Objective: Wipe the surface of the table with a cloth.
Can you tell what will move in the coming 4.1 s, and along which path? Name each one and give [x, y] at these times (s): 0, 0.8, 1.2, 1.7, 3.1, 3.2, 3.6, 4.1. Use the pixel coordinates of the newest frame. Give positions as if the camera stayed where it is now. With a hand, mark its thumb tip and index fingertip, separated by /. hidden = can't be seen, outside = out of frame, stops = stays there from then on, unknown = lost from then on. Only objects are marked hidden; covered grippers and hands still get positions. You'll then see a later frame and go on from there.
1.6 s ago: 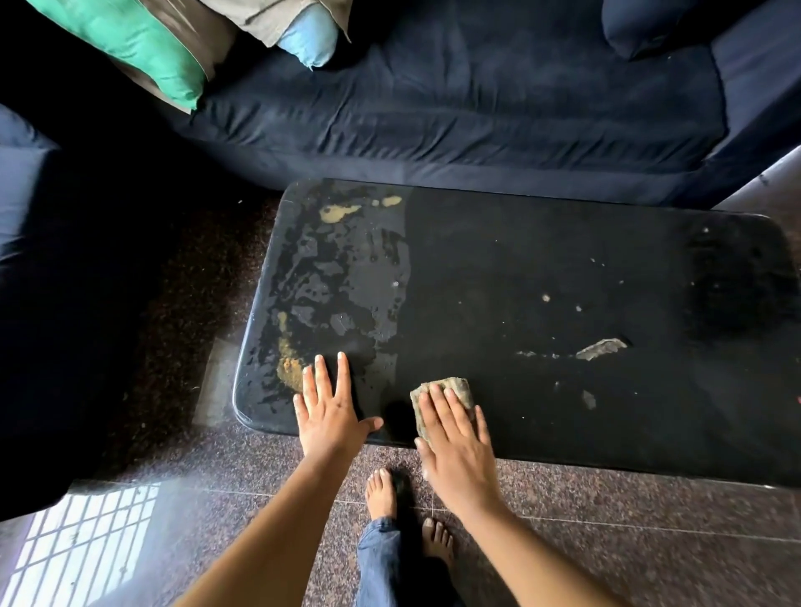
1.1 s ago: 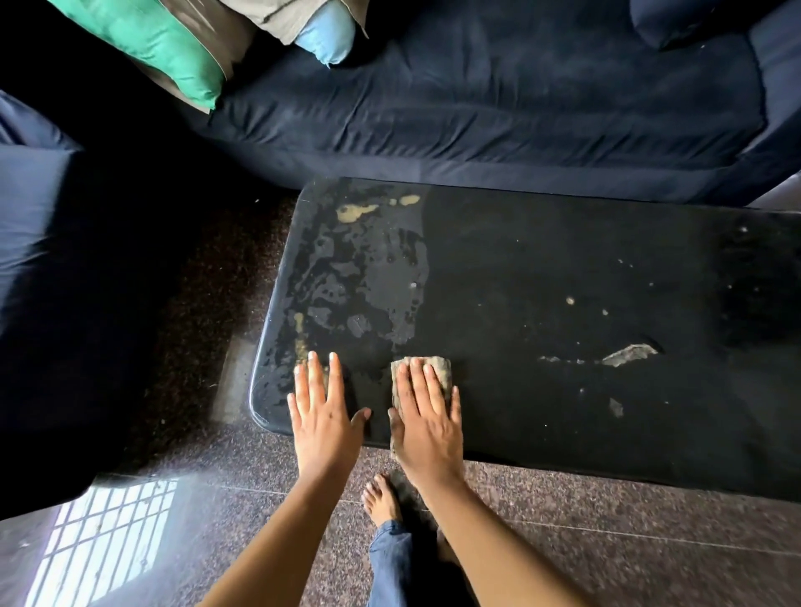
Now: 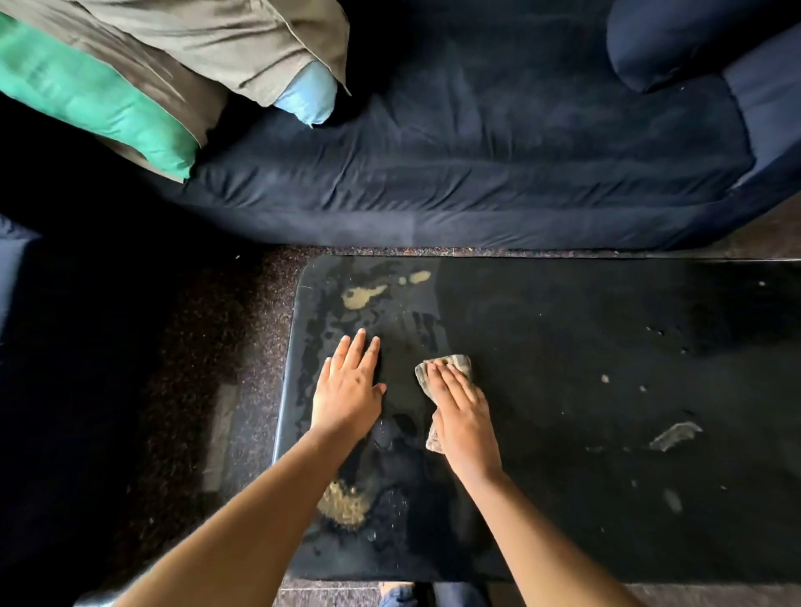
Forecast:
checkered cloth: [442, 390] [442, 318] [442, 293] [437, 278] [415, 284] [392, 302] [398, 307] [385, 353]
left hand: [382, 376]/[372, 326] [388, 362]/[379, 304] [388, 365]/[380, 304] [386, 365]/[378, 304] [389, 370]/[312, 310] [389, 372]/[309, 313] [390, 371]/[305, 319] [367, 383]/[305, 326]
right hand: [434, 418]/[429, 372] [445, 339]/[425, 305] [438, 317]/[427, 279] [425, 290]/[422, 254] [396, 305]/[392, 271] [387, 333]/[371, 299] [383, 338]/[378, 303] [383, 392]/[366, 352]

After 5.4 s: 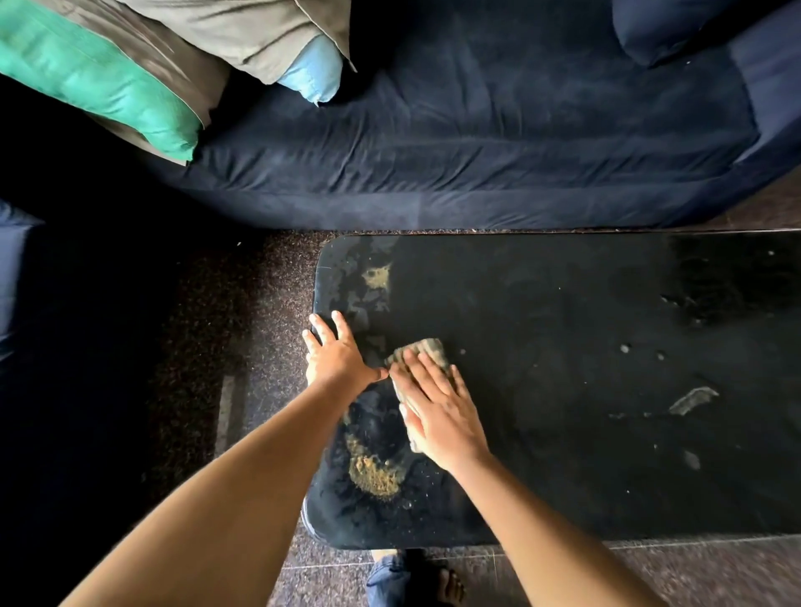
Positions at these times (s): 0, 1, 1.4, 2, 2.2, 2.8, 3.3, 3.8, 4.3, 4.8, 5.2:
checkered cloth: [418, 373] [426, 458] [408, 465] [430, 460] [426, 460] [408, 502] [381, 513] [359, 515] [340, 501] [339, 490] [335, 468]
left hand: [386, 370]/[331, 307] [384, 370]/[330, 308] [384, 370]/[329, 307] [358, 398]/[313, 353] [330, 472]/[291, 434] [330, 493]/[303, 458] [282, 498]/[301, 462] [251, 490]/[295, 460] [232, 471]/[288, 452] [221, 492]/[267, 460] [232, 471]/[261, 443]
right hand: [409, 408]/[399, 366] [438, 508]/[405, 467] [411, 515]/[384, 469] [433, 507]/[411, 459] [405, 509]/[401, 457] [417, 562]/[388, 523] [402, 566]/[361, 540] [388, 563]/[340, 553] [369, 534]/[324, 532] [357, 517]/[317, 519] [356, 502]/[318, 488]

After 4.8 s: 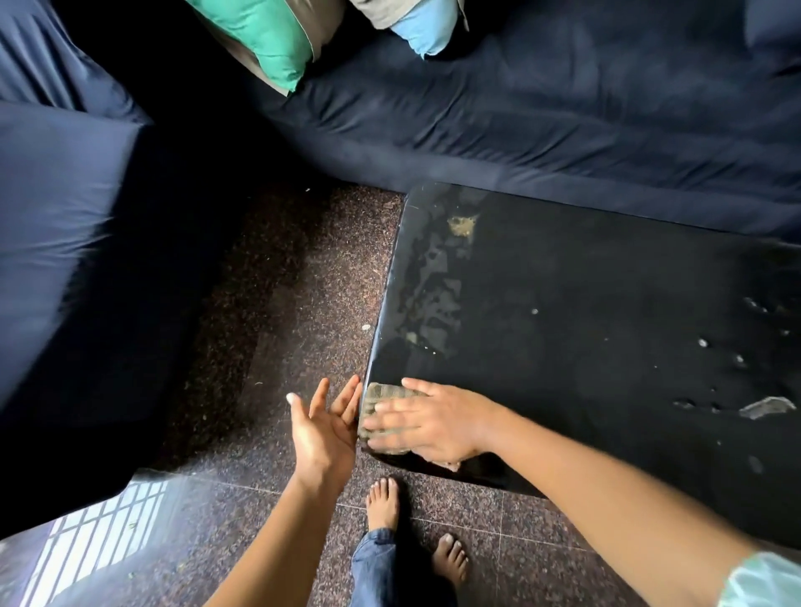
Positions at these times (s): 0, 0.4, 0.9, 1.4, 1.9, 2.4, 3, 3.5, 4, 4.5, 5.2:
checkered cloth: [396, 413] [396, 392] [423, 369] [419, 312] [406, 311] [429, 288] [422, 219] [428, 200] [442, 186] [497, 191] [486, 183]
left hand: [291, 387]/[329, 374] [307, 370]/[328, 357] [352, 345]/[360, 337] [422, 335]/[376, 317] [421, 336]/[371, 307] [426, 336]/[392, 305] [427, 332]/[396, 306] [430, 284]/[407, 261] [428, 261]/[401, 251] stops
right hand: [409, 442]/[372, 434] [411, 427]/[377, 407] [441, 396]/[405, 385] [432, 340]/[398, 323] [420, 345]/[382, 321] [450, 314]/[413, 297] [435, 245]/[403, 225] [441, 225]/[410, 202] [454, 209]/[424, 194] [499, 183]/[489, 175] [468, 201]/[469, 187]

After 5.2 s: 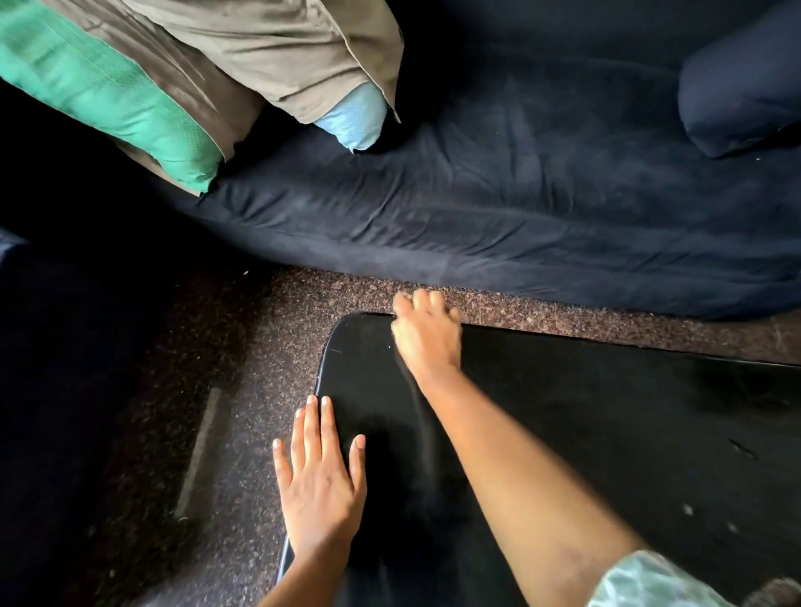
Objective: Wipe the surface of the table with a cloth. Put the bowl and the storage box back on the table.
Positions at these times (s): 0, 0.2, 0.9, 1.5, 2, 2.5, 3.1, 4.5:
checkered cloth: [423, 310] [329, 298] [375, 303] [469, 344] [502, 412] hidden hidden outside
left hand: [355, 435]/[322, 407] [346, 432]/[320, 408] [346, 434]/[317, 410] [343, 447]/[310, 408] [316, 485]/[305, 443] outside outside unknown
right hand: [403, 332]/[403, 315] [316, 315]/[314, 302] [372, 332]/[368, 317] [482, 384]/[473, 346] [509, 411]/[503, 404] outside outside unknown

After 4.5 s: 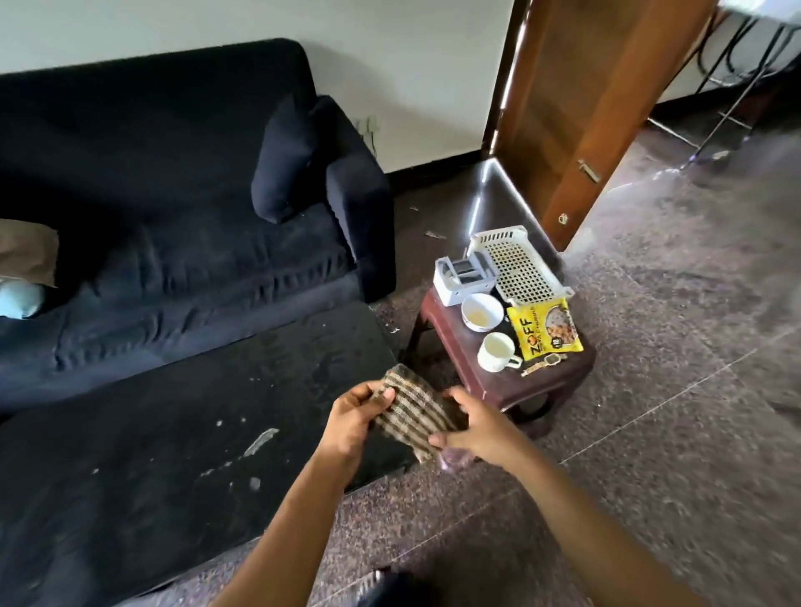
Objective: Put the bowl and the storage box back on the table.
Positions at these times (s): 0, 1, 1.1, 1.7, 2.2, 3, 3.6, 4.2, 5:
checkered cloth: [413, 412] [536, 284] [534, 286] [523, 299] [531, 292] stops
plastic storage box: [464, 278] [464, 278] [464, 278] [464, 278] [466, 276] [400, 277] [122, 471] [21, 450] [26, 431]
white bowl: [482, 313] [482, 313] [482, 313] [482, 313] [483, 313] [457, 310] [283, 428] [165, 444] [136, 444]
left hand: [394, 398]/[398, 395] [528, 262]/[526, 269] [527, 264]/[523, 271] [494, 253]/[477, 239] [473, 292]/[454, 250] [413, 299]/[369, 265] [138, 503]/[38, 474] [29, 483]/outside [13, 470]/[9, 412]
right hand: [422, 441]/[434, 400] [558, 260]/[563, 261] [555, 262]/[560, 263] [532, 269]/[523, 270] [496, 303]/[492, 299] [472, 296]/[464, 296] [303, 413]/[300, 403] [180, 425]/[180, 417] [147, 434]/[159, 425]

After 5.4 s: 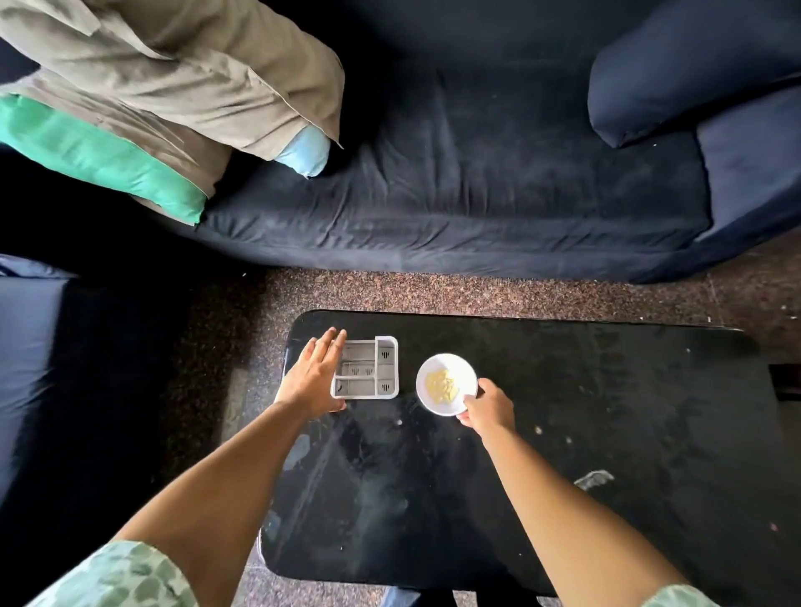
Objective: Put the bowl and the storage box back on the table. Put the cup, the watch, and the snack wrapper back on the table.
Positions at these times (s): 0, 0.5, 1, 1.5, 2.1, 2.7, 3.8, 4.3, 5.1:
plastic storage box: [362, 368] [361, 368] [360, 365] [344, 364] stops
white bowl: [447, 384] [442, 382] [437, 372] [424, 364] stops
white cup: outside outside outside outside outside outside outside outside [619, 459]
wristwatch: outside outside outside outside outside outside outside outside [785, 474]
left hand: [347, 404]/[335, 326] [346, 407]/[326, 325] [345, 408]/[327, 325] [495, 407]/[483, 386] outside outside outside outside [663, 486]/[617, 444]
right hand: [468, 401]/[476, 385] [460, 397]/[467, 388] [451, 388]/[460, 381] [578, 417]/[573, 406] outside outside outside outside [769, 490]/[761, 463]

